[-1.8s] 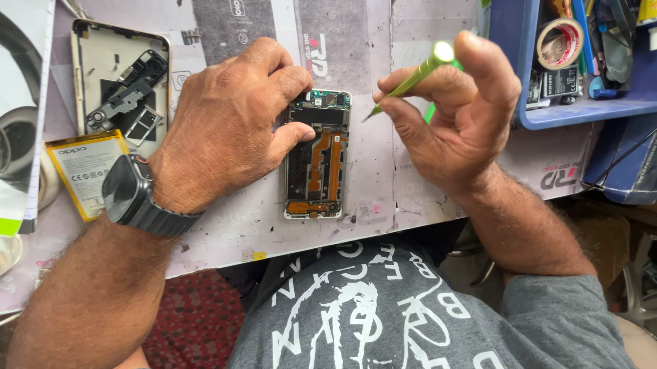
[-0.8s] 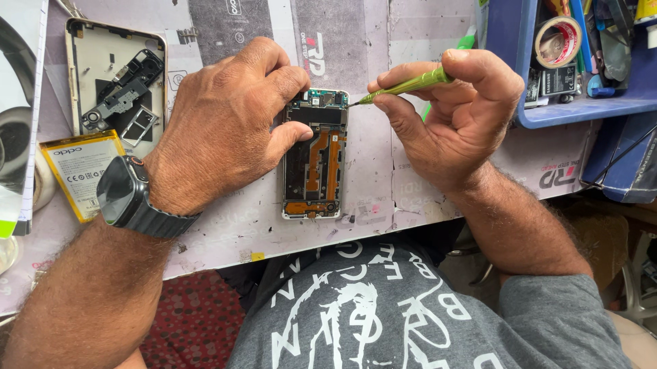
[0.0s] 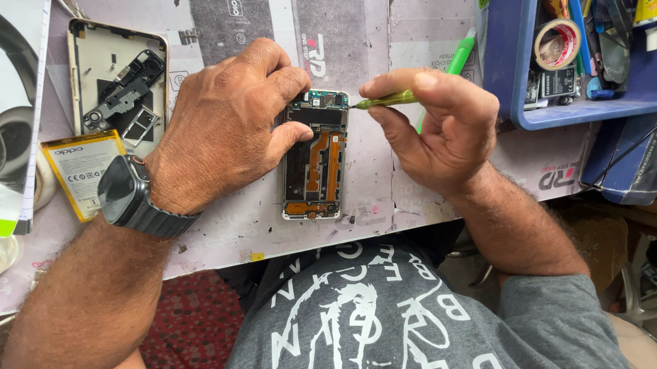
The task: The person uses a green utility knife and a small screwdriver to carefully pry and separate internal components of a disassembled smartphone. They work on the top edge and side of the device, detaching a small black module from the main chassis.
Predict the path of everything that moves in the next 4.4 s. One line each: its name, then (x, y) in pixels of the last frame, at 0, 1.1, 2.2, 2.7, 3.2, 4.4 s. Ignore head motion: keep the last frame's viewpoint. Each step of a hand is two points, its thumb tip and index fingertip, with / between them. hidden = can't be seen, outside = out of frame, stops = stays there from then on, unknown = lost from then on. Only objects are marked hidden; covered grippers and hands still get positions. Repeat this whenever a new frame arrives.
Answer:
small yellow-green screwdriver: (392, 98) (366, 110) (371, 107) stops
right hand: (374, 116)/(423, 80) (381, 113)/(394, 92) (377, 124)/(386, 103) (380, 120)/(385, 101) (379, 115)/(382, 94) (387, 115)/(390, 86)

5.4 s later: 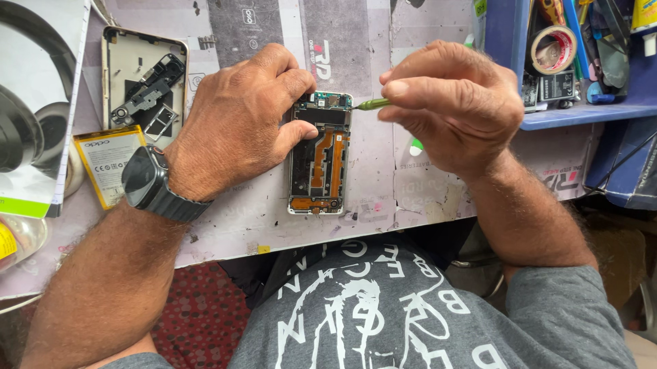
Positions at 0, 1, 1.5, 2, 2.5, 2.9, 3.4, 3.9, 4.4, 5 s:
small yellow-green screwdriver: (378, 103) (386, 96) (388, 96) (396, 97) (383, 110) (430, 73) (433, 82) (430, 50) (461, 40) (461, 40)
green utility knife: (419, 142) (419, 142) (419, 142) (419, 142) (419, 142) (419, 142) (419, 142) (419, 142) (448, 70) (446, 147)
left hand: (315, 133)/(309, 87) (313, 135)/(308, 88) (313, 134)/(307, 88) (321, 133)/(314, 95) (322, 129)/(311, 120) (120, 82)/(130, 87) (91, 49)/(86, 38) (303, 153)/(305, 86) (309, 132)/(304, 79) (310, 140)/(313, 84)
right hand: (381, 118)/(389, 87) (393, 101)/(404, 66) (394, 100)/(407, 64) (405, 105)/(426, 60) (411, 118)/(438, 72) (460, 71)/(501, 16) (455, 70)/(502, 8) (407, 34)/(422, 8) (427, 93)/(433, 81) (407, 126)/(424, 105)

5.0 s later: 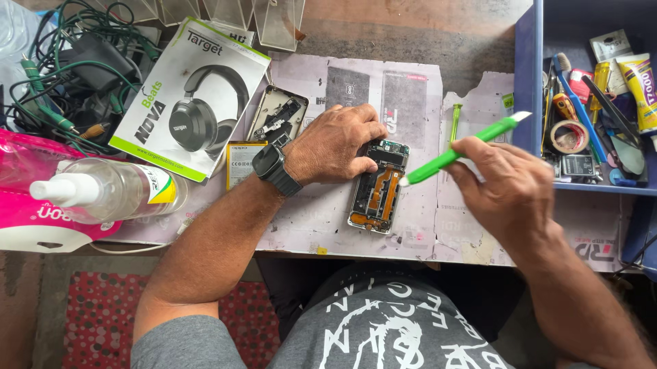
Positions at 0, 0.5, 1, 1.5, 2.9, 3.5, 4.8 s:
green utility knife: (464, 150) (444, 139) (449, 160) (438, 159) (440, 139) (439, 133) (462, 129)
right hand: (444, 160)/(456, 146) (440, 143)/(443, 127) (424, 162)/(431, 149) (422, 166)/(420, 152) (426, 146)/(422, 141) (428, 141)/(420, 139) (455, 133)/(445, 131)

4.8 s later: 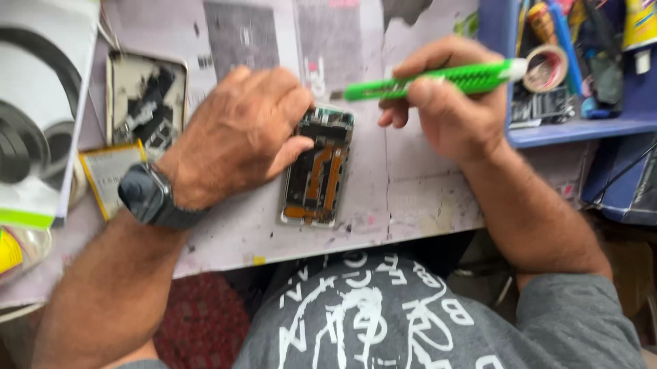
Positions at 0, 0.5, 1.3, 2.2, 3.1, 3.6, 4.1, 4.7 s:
green utility knife: (429, 83) (435, 92) (385, 94) stops
left hand: (306, 148)/(307, 99) (304, 145)/(301, 99) (303, 140)/(301, 93) (305, 146)/(304, 97) (293, 116)/(307, 98) (300, 144)/(311, 107) (302, 146)/(306, 109) (298, 143)/(298, 109)
right hand: (419, 81)/(403, 75) (408, 85)/(405, 80) (350, 132)/(355, 90) (350, 120)/(354, 91) (350, 128)/(352, 92) (351, 127)/(354, 90) stops

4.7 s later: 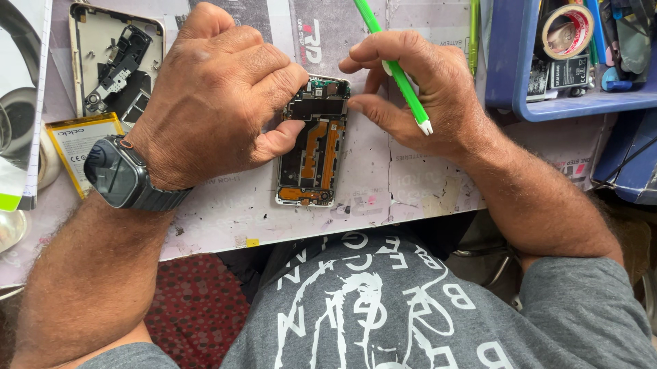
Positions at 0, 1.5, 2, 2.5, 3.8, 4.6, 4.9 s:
green utility knife: (392, 64) (393, 64) (397, 63) (395, 63) (431, 53) (440, 44) (388, 63)
small black and teal circuit board: (318, 99) (318, 104) (319, 103) (325, 103) (325, 98) (327, 86) (324, 90)
left hand: (298, 121)/(299, 82) (298, 114)/(315, 81) (292, 113)/(313, 74) (296, 108)/(307, 86) (294, 99)/(309, 77) (293, 86)/(303, 67) (291, 95)/(298, 76)
right hand: (353, 106)/(364, 58) (353, 108)/(365, 63) (356, 108)/(369, 63) (355, 109)/(366, 63) (385, 58)/(397, 22) (407, 35)/(406, 21) (374, 81)/(370, 52)

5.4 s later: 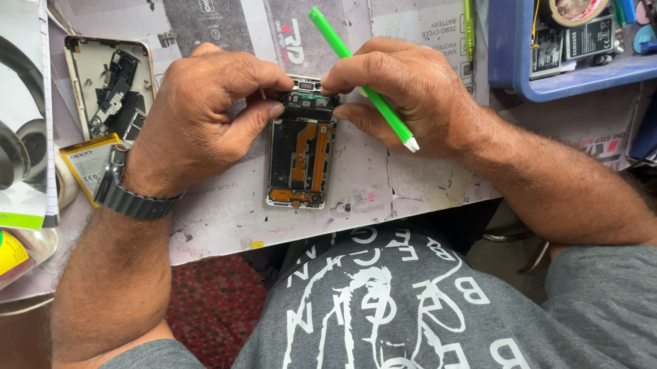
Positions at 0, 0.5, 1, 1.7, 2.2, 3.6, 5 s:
green utility knife: (362, 79) (361, 75) (383, 56) (383, 46) (386, 40) (445, 73) (422, 131)
opened smartphone chassis: (302, 144) (300, 143) (312, 138) (329, 132) (324, 127) (331, 130) (334, 144)
small black and teal circuit board: (307, 105) (306, 101) (322, 98) (338, 96) (336, 92) (367, 117) (344, 143)
left hand: (280, 108)/(286, 88) (284, 117)/(270, 68) (273, 157)/(255, 111) (329, 140)/(328, 118) (361, 154)/(309, 104) (361, 156)/(351, 101) (369, 170)/(316, 92)
right hand: (337, 118)/(338, 87) (337, 102)/(341, 76) (353, 91)/(349, 55) (369, 89)/(354, 43) (359, 86)/(355, 37) (406, 109)/(423, 88) (378, 191)/(404, 158)

